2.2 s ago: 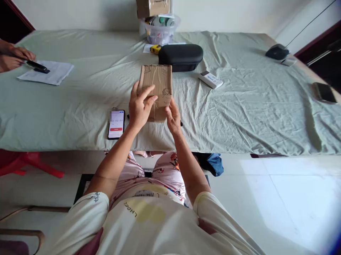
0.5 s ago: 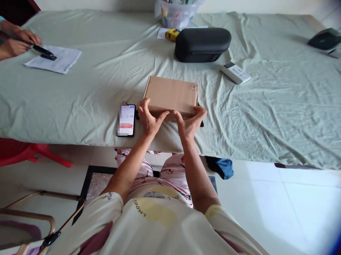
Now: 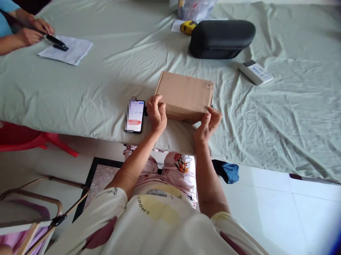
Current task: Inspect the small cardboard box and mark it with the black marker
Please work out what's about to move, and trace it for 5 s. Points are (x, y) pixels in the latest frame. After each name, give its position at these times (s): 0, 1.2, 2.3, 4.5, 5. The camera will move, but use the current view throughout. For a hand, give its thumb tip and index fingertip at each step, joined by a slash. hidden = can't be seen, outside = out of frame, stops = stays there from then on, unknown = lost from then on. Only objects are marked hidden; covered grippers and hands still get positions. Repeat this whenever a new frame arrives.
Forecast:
small cardboard box with scribbles: (184, 96) (186, 87) (183, 85) (185, 79) (186, 81)
left hand: (162, 105)/(159, 96) (176, 113)/(178, 101) (163, 108)/(158, 95) unknown
right hand: (209, 114)/(206, 109) (196, 109)/(222, 94) (205, 111)/(201, 102) (174, 118)/(177, 108) (175, 116)/(177, 109)

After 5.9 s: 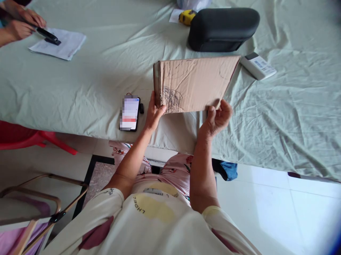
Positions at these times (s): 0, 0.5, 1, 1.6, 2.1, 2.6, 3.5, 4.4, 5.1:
small cardboard box with scribbles: (193, 84) (191, 87) (188, 89) (187, 89) (188, 90) (188, 91) (186, 85) (184, 83) (187, 84)
left hand: (167, 103)/(158, 87) (154, 103)/(162, 90) (157, 101)/(158, 87) (164, 103)/(155, 92) (164, 102)/(152, 94) (179, 107)/(150, 86) unknown
right hand: (211, 110)/(221, 101) (219, 110)/(215, 100) (221, 110)/(213, 101) (207, 110)/(206, 104) (208, 113)/(211, 108) (198, 112)/(217, 102) (219, 101)/(218, 90) (199, 112)/(201, 105) (215, 104)/(214, 100)

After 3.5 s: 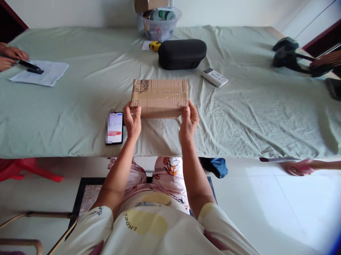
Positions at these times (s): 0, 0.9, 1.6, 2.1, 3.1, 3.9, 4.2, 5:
small cardboard box with scribbles: (160, 98) (159, 96) (160, 97) (153, 100) (149, 97) (156, 92) (158, 92) (150, 90)
right hand: (187, 107)/(185, 99) (177, 118)/(177, 112) (185, 110)/(185, 107) (171, 118)/(186, 101) (158, 107)/(162, 99) (175, 106)/(173, 99) (171, 107)/(173, 96) (157, 118)/(161, 103)

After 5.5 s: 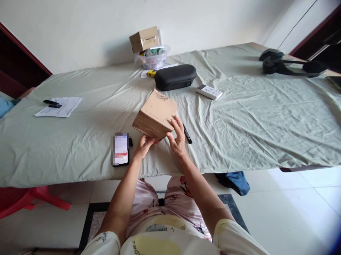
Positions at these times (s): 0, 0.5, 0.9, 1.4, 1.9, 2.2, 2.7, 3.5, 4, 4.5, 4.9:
small cardboard box with scribbles: (156, 115) (147, 117) (150, 117) (146, 122) (156, 118) (161, 117) (158, 121) (153, 121) stops
left hand: (155, 138)/(154, 134) (156, 137)/(159, 137) (161, 145)/(166, 143) (154, 137)/(151, 137) (160, 134)/(161, 132) (160, 137)/(162, 134) (142, 132)/(146, 132) (137, 131)/(127, 122) (142, 130)/(131, 126) stops
right hand: (167, 134)/(171, 119) (160, 134)/(163, 121) (171, 126)/(170, 123) (167, 125)/(166, 128) (168, 129)/(174, 119) (161, 135)/(170, 121) (185, 122)/(183, 125) (177, 124)/(175, 125) (169, 129)/(171, 119) (170, 126)/(171, 120) (172, 125)/(171, 120)

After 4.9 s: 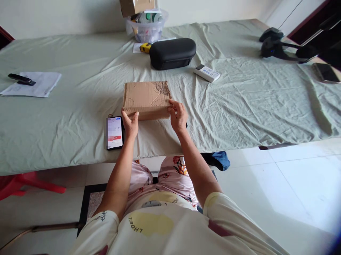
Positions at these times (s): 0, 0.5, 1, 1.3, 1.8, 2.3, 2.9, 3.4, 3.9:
black marker: hidden (183, 114) (188, 113) (191, 124) (173, 126) stops
right hand: (169, 106)/(168, 101) (179, 117)/(183, 109) (178, 118)/(186, 107) (189, 118)/(189, 118) (174, 122)/(170, 117) (171, 123)/(167, 117) (172, 122)/(168, 117) (171, 122)/(167, 117) (175, 122)/(171, 116)

